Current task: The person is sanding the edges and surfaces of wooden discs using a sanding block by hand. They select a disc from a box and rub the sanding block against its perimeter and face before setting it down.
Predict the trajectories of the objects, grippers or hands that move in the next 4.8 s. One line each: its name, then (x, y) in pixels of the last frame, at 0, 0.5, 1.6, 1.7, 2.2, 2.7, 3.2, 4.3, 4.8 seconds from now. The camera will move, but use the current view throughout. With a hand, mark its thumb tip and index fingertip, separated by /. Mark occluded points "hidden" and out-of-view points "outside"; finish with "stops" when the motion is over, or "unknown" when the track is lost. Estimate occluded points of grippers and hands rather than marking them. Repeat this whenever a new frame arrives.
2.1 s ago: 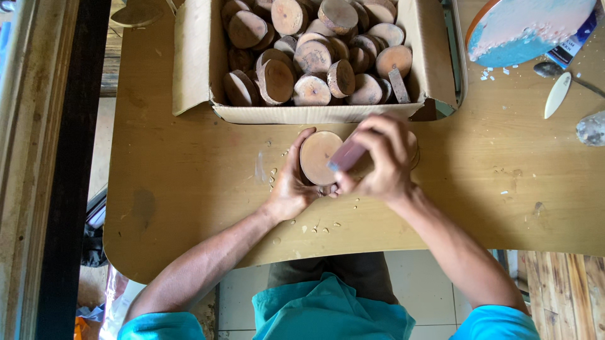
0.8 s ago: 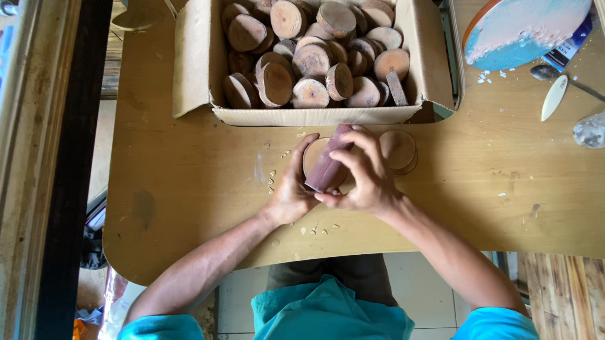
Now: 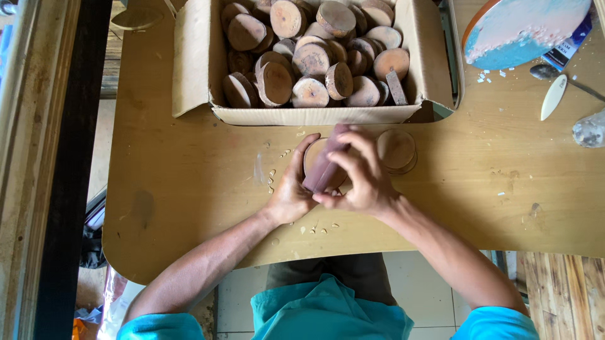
round wooden disc: (324, 163) (327, 168) (321, 159) (319, 159) (331, 172) (332, 173) (325, 165) (320, 158) (320, 158)
maroon cylindrical sanding block: (328, 159) (324, 163) (348, 147) (347, 146) (348, 142) (347, 140) (352, 137) (331, 169) (333, 168)
left hand: (332, 192)/(317, 134) (335, 198)/(323, 138) (326, 189)/(306, 129) (328, 189)/(308, 129) (344, 203)/(328, 141) (342, 203)/(332, 142) (333, 198)/(320, 135) (336, 192)/(311, 129) (338, 192)/(312, 130)
right hand: (313, 198)/(330, 155) (308, 201)/(323, 160) (332, 169)/(355, 136) (333, 172)/(357, 138) (331, 164)/(356, 130) (331, 166)/(355, 131) (334, 163)/(360, 131) (317, 205)/(329, 165) (318, 207)/(332, 164)

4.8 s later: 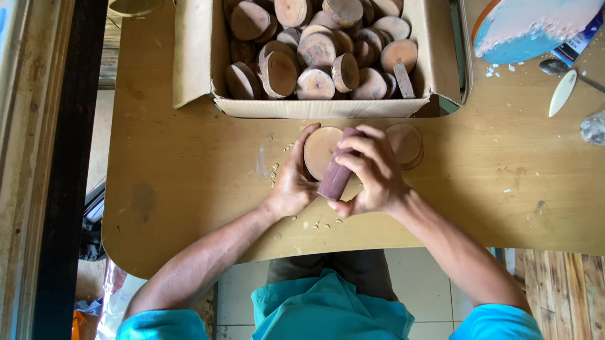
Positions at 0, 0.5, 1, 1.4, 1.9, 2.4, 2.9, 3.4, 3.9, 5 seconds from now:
round wooden disc: (326, 153) (327, 156) (329, 157) (330, 158) (331, 159) (332, 162) (334, 167) stops
maroon cylindrical sanding block: (340, 163) (335, 167) (335, 160) (337, 161) (336, 158) (332, 164) (333, 159) (340, 149) (341, 149) (361, 129)
left hand: (344, 188)/(318, 125) (338, 193)/(317, 129) (338, 191)/(316, 128) (338, 191)/(317, 127) (338, 191)/(323, 129) (340, 197)/(326, 133) (339, 198)/(330, 137) (339, 195)/(328, 131) (338, 197)/(329, 133) (345, 200)/(334, 137)
right hand: (324, 203)/(339, 159) (322, 204)/(333, 164) (322, 198)/(335, 156) (319, 199)/(333, 156) (320, 201)/(335, 155) (319, 202)/(330, 161) (316, 199)/(333, 154) (322, 183)/(343, 141) (321, 182)/(342, 141) (340, 154)/(371, 122)

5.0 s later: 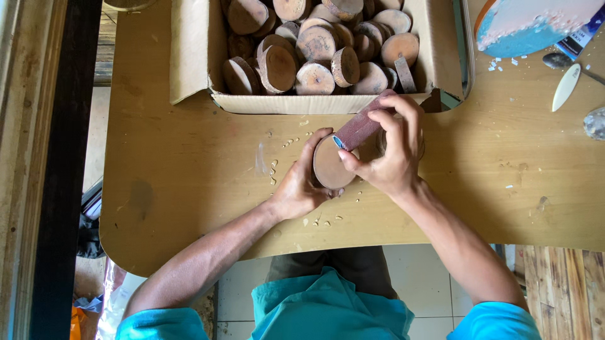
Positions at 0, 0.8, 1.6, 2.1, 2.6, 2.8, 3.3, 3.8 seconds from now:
round wooden disc: (335, 161) (331, 155) (319, 174) (323, 179) (324, 175) (318, 172) (321, 175) (324, 173)
maroon cylindrical sanding block: (362, 123) (342, 157) (329, 164) (333, 158) (327, 158) (314, 181) (319, 171) (323, 164)
left hand: (345, 195)/(334, 131) (332, 192)/(318, 126) (297, 140)/(338, 141) (317, 146)/(338, 150) (319, 143)/(337, 147) (313, 143)/(330, 149) (314, 147)/(330, 145) (312, 146)/(330, 142)
right hand: (340, 149)/(372, 115) (329, 197)/(342, 153) (320, 203)/(332, 158) (321, 199)/(333, 154) (316, 199)/(328, 155) (311, 223)/(313, 184) (311, 209)/(318, 172) (311, 207)/(324, 163)

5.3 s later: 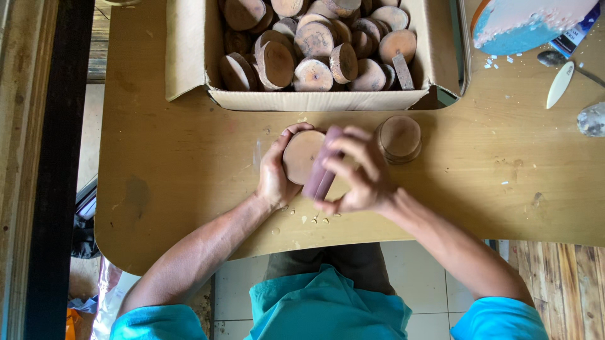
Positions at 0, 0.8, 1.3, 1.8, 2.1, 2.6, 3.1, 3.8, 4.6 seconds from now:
round wooden disc: (305, 157) (306, 156) (306, 158) (306, 158) (306, 158) (305, 158) (308, 161) (317, 168) (313, 169)
maroon cylindrical sanding block: (323, 163) (338, 140) (338, 141) (343, 138) (327, 159) (330, 156) (329, 154) (330, 156) (336, 147)
left hand: (285, 131)/(308, 126) (285, 132)/(307, 124) (285, 133)/(308, 125) (287, 133)/(309, 126) (286, 134)/(306, 126) (286, 134)/(307, 125) (292, 135)/(310, 130) (311, 144)/(328, 141) (310, 145)/(331, 139)
right hand: (313, 204)/(325, 163) (321, 173)/(340, 132) (320, 175)/(340, 135) (324, 171)/(346, 129) (317, 196)/(327, 157) (320, 194)/(330, 154) (314, 191)/(328, 151) (315, 193)/(329, 153) (321, 180)/(350, 143)

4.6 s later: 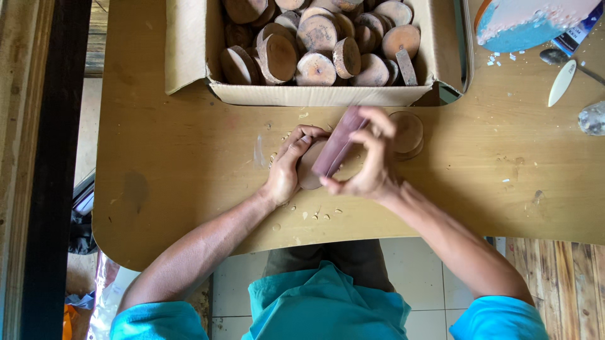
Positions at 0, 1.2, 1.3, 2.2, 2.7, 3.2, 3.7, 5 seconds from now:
round wooden disc: (315, 164) (314, 160) (313, 160) (317, 164) (315, 164) (310, 158) (303, 152) (303, 155)
maroon cylindrical sanding block: (338, 143) (343, 142) (346, 137) (344, 137) (346, 133) (353, 132) (323, 158) (320, 164)
left hand: (313, 140)/(334, 135) (301, 133)/(320, 131) (302, 132)/(321, 130) (309, 137)/(327, 133) (309, 139)/(325, 132) (298, 131)/(318, 125) (286, 129)/(305, 119) (287, 130)/(306, 123)
right hand: (323, 176)/(352, 138) (324, 170)/(345, 130) (331, 162)/(351, 123) (330, 160)/(341, 115) (326, 165)/(358, 129) (333, 165)/(360, 130) (317, 195)/(320, 159) (310, 204)/(331, 147)

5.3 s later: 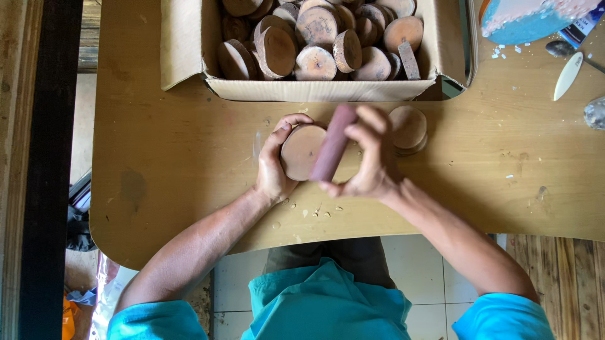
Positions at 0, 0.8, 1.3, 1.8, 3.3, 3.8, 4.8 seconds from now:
maroon cylindrical sanding block: (333, 144) (336, 136) (331, 138) (319, 152) (318, 156) (330, 131) (330, 140)
left hand: (288, 127)/(307, 119) (290, 126)/(311, 118) (289, 128)/(309, 120) (296, 127)/(320, 119) (285, 126)/(305, 120) (289, 118)/(308, 112) (290, 123)/(310, 118)
right hand: (322, 188)/(349, 131) (321, 174)/(351, 121) (317, 176)/(344, 120) (313, 194)/(328, 133) (323, 195)/(329, 135) (322, 173)/(345, 113) (319, 181)/(346, 126)

